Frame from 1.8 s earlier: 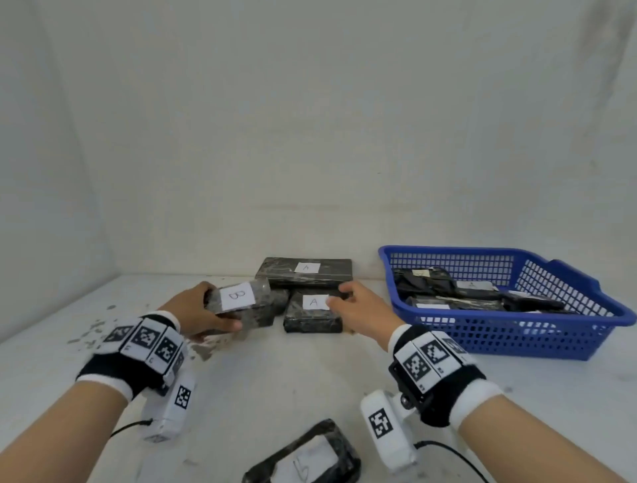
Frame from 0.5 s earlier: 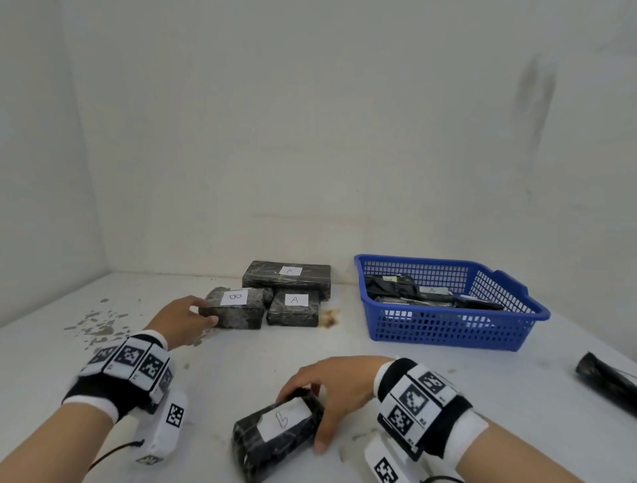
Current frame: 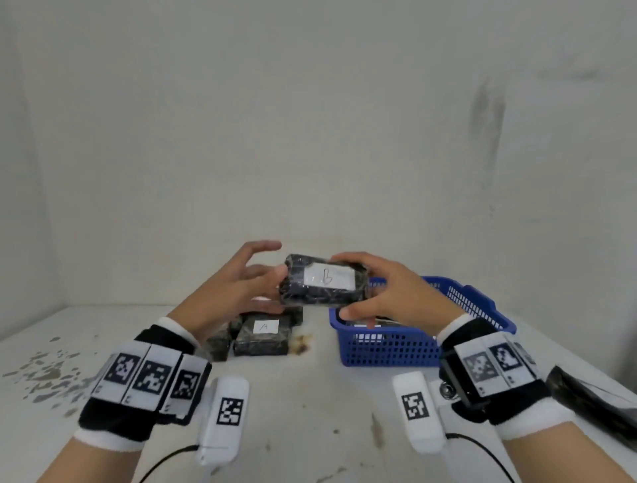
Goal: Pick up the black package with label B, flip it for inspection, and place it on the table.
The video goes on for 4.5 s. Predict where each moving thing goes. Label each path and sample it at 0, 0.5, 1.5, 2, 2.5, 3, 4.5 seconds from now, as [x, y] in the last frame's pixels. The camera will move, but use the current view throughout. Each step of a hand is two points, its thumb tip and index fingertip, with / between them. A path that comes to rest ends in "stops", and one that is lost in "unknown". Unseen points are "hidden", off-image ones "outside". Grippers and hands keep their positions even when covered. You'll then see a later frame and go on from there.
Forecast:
small black package with wide B label: [325, 281] [371, 235] [374, 266] [365, 273] [368, 292] [362, 288] [360, 304]
left hand: [297, 264]/[287, 249] [337, 237]/[338, 209] [356, 289]/[338, 230] [347, 289]/[322, 241] [354, 293]/[329, 254] [332, 289]/[320, 260] [326, 286]/[325, 279]
right hand: [342, 321]/[327, 265] [409, 246]/[400, 203] [413, 279]/[408, 232] [397, 284]/[401, 237] [383, 298]/[396, 260] [398, 283]/[393, 262] [389, 288]/[391, 281]

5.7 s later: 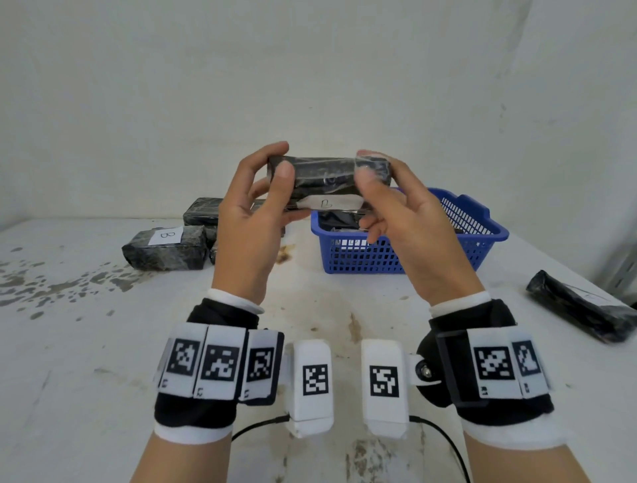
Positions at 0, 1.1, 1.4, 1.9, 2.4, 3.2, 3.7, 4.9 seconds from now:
left hand: [287, 159]/[289, 145] [322, 178]/[289, 138] [314, 193]/[283, 157] [317, 186]/[291, 150] [299, 176]/[290, 158] [302, 174]/[297, 153] [292, 170]/[300, 166] [311, 188]/[287, 150]
right hand: [358, 173]/[352, 162] [343, 183]/[374, 146] [356, 183]/[375, 144] [353, 188]/[381, 150] [366, 175]/[374, 167] [354, 179]/[368, 162] [365, 169]/[354, 178] [339, 192]/[366, 149]

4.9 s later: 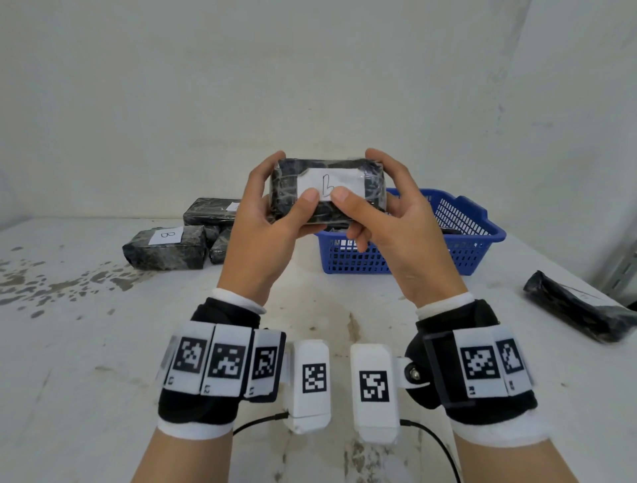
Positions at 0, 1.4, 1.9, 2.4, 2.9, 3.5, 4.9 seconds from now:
small black package with wide B label: [327, 190] [316, 202] [319, 207] [301, 205] [326, 205] [326, 200] [329, 211]
left hand: [310, 189]/[287, 151] [287, 169]/[283, 159] [309, 175]/[281, 164] [320, 204]/[285, 158] [314, 180]/[316, 161] [302, 163]/[330, 171] [316, 189]/[309, 172]
right hand: [338, 192]/[364, 151] [341, 182]/[335, 171] [339, 184]/[339, 188] [344, 180]/[329, 173] [344, 188]/[333, 176] [338, 194]/[332, 182] [340, 189]/[334, 176]

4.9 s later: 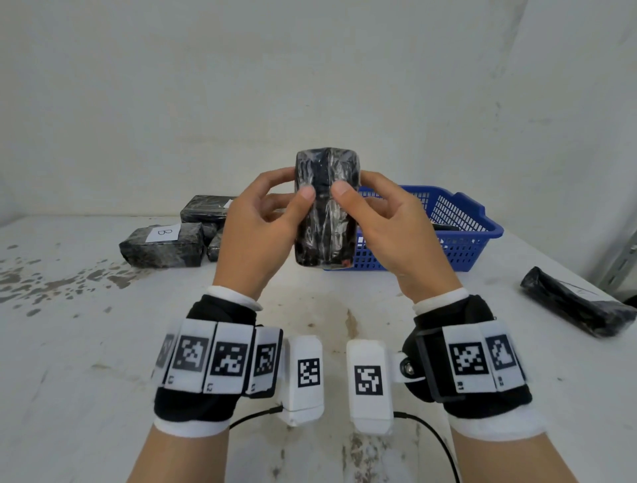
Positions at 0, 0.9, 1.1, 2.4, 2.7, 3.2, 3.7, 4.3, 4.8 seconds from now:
small black package with wide B label: [326, 207] [323, 199] [324, 197] [326, 205] [329, 208] [325, 205] [320, 198] [320, 189] [291, 202]
left hand: [314, 185]/[307, 168] [309, 172]/[314, 171] [312, 176]/[315, 175] [312, 189]/[311, 167] [314, 179]/[311, 167] [306, 175]/[312, 180] [332, 183]/[308, 178] [311, 185]/[278, 155] [289, 219]/[260, 169]
right hand: [337, 184]/[332, 172] [334, 181]/[330, 172] [334, 183]/[331, 175] [335, 189]/[341, 160] [337, 185]/[339, 161] [338, 183]/[329, 177] [362, 167]/[346, 171] [334, 198]/[349, 150] [323, 203]/[334, 181]

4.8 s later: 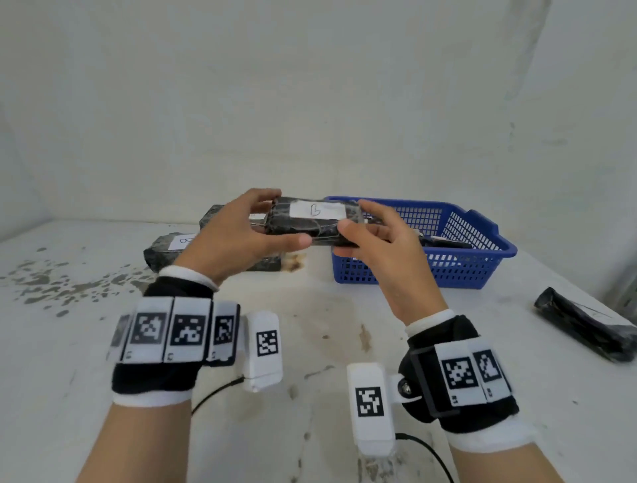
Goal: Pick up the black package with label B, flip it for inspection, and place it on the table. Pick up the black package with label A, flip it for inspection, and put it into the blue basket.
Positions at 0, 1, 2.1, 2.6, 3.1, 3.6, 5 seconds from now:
small black package with wide B label: [314, 219] [247, 274] hidden [230, 283] stops
flat black package with A label: [587, 324] [587, 324] [596, 322] [458, 196] [362, 162] [361, 216] [357, 250]
left hand: [312, 236]/[283, 186] [238, 289]/[223, 261] [309, 269]/[302, 278] [355, 175]/[356, 189] [299, 170]/[298, 141] [318, 207]/[308, 181] [322, 223]/[322, 219]
right hand: [343, 220]/[353, 199] [328, 282]/[328, 273] [595, 336]/[603, 323] [422, 232]/[420, 174] [378, 183]/[383, 150] [393, 205]/[396, 182] [364, 234]/[370, 214]

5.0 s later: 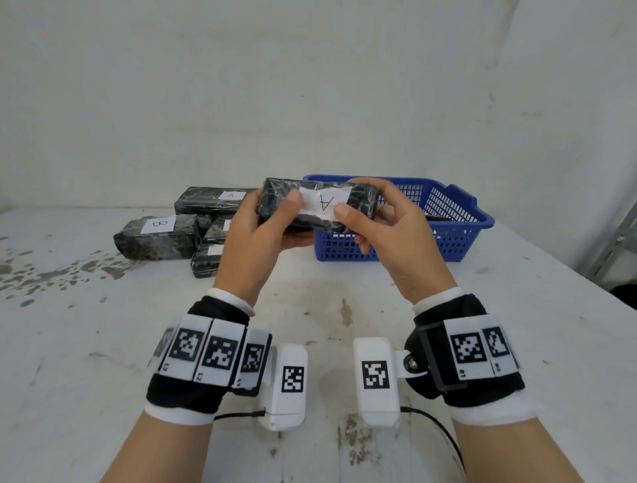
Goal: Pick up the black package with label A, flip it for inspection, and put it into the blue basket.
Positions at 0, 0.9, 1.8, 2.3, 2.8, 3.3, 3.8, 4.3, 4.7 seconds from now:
flat black package with A label: [318, 204] [318, 212] [321, 205] [317, 202] [318, 205] [325, 208] [317, 206] [307, 206] [309, 214]
left hand: [296, 195]/[297, 191] [306, 192]/[291, 194] [302, 207]/[290, 188] [306, 217]/[285, 176] [282, 186]/[292, 186] [313, 202]/[296, 197] [299, 190]/[287, 193] [277, 196]/[281, 186] [310, 213]/[288, 189]
right hand: [340, 205]/[346, 185] [331, 204]/[339, 194] [344, 197]/[353, 175] [335, 198]/[342, 166] [350, 189]/[344, 181] [345, 189]/[350, 194] [335, 194]/[344, 166] [341, 195]/[338, 182] [329, 220]/[335, 197]

